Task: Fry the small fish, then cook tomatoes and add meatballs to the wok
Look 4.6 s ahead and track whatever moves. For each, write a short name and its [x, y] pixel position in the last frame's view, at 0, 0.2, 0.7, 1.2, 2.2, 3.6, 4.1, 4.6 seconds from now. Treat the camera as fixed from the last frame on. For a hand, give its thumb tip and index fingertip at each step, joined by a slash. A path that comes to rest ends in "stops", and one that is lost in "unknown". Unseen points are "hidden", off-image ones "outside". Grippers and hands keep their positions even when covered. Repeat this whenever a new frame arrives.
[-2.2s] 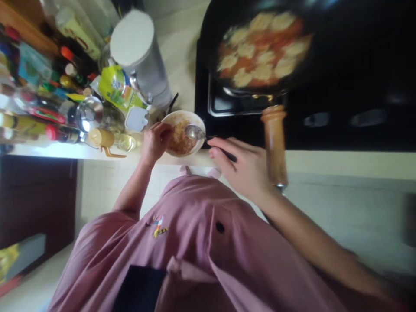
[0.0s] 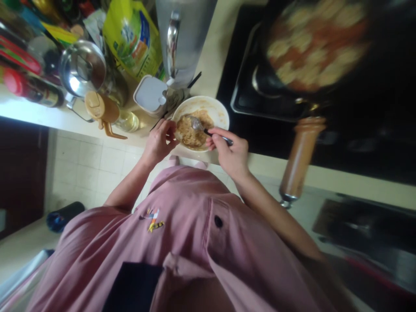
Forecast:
metal spoon with black handle: [207, 132] [194, 137] [211, 133] [218, 138] [264, 139] hidden hidden outside
meatball: [185, 127] [183, 133] [177, 125] [189, 124] [192, 117] hidden outside [333, 5]
left hand: [175, 139]/[175, 131] [176, 139]/[176, 131] [178, 136]/[180, 112] [207, 132]/[203, 121] [206, 128]/[201, 117] [381, 13]/[390, 15] outside unknown
right hand: [213, 133]/[207, 132] [200, 146]/[192, 146] [227, 137]/[225, 135] [227, 162]/[213, 157] [272, 166]/[258, 158] unknown

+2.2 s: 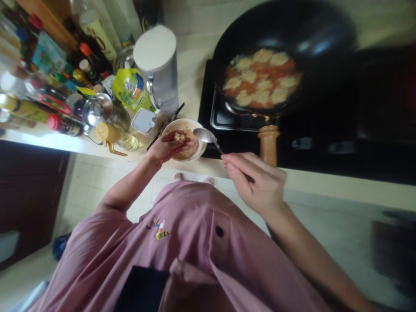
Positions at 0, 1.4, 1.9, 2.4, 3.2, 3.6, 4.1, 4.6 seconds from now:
metal spoon with black handle: [217, 146] hidden hidden outside [185, 138] [190, 137] [181, 154] [187, 152]
meatball: [179, 137] hidden [290, 40] [269, 58] stops
left hand: [187, 143]/[183, 136] [297, 62]/[303, 62] [291, 50]/[297, 53] unknown

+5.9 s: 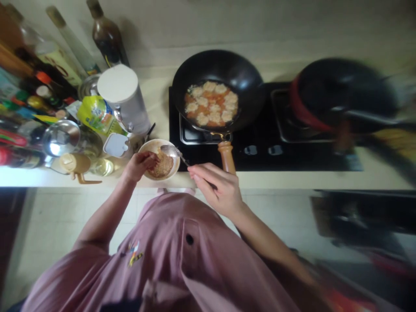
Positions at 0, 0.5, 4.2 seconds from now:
metal spoon with black handle: [182, 159] [200, 162] hidden
meatball: [151, 161] [152, 160] [160, 164]
left hand: [159, 154]/[156, 161] [163, 161]/[156, 159] [168, 169]/[163, 161]
right hand: [197, 177]/[186, 171] [214, 180]/[202, 174] unknown

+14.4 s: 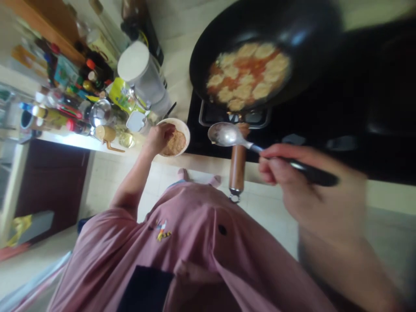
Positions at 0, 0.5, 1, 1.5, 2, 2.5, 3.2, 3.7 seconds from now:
metal spoon with black handle: [257, 150] [176, 141] [164, 139] [166, 148] [174, 145] [173, 139] [170, 133] [175, 137]
meatball: hidden hidden [160, 144] [159, 146] [158, 143] [159, 136] stops
left hand: [169, 134]/[174, 131] [157, 148]/[161, 143] [156, 149]/[160, 144] [155, 148]/[159, 144] [155, 148]/[159, 142] [161, 145]/[165, 128] [165, 139]/[166, 135] [162, 135]/[161, 135]
right hand: [250, 161]/[243, 155] [175, 148]/[172, 146] [166, 148]/[163, 147] [167, 151]/[165, 150] [179, 145]/[179, 145] [181, 139]/[179, 139] [175, 145]/[166, 141] [178, 145]/[172, 142]

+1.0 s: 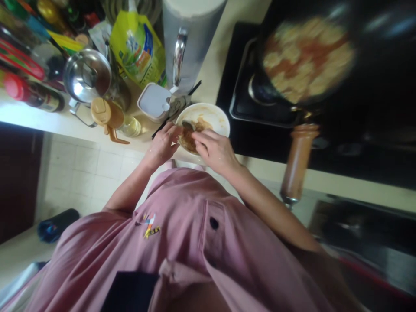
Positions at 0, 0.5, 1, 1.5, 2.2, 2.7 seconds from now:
metal spoon with black handle: [194, 130] [194, 142] [205, 139] [221, 132] [249, 127] [244, 134]
meatball: [187, 137] [185, 140] [181, 134] [191, 126] [192, 122] [192, 122]
left hand: [175, 142]/[184, 135] [174, 141]/[182, 136] [174, 140]/[181, 133] [189, 138]/[194, 114] [205, 132]/[198, 124] [206, 126]/[194, 124]
right hand: [199, 143]/[190, 141] [199, 147]/[191, 145] [215, 140]/[211, 139] [238, 134]/[228, 134] [254, 148]/[238, 139] [251, 146]/[235, 140]

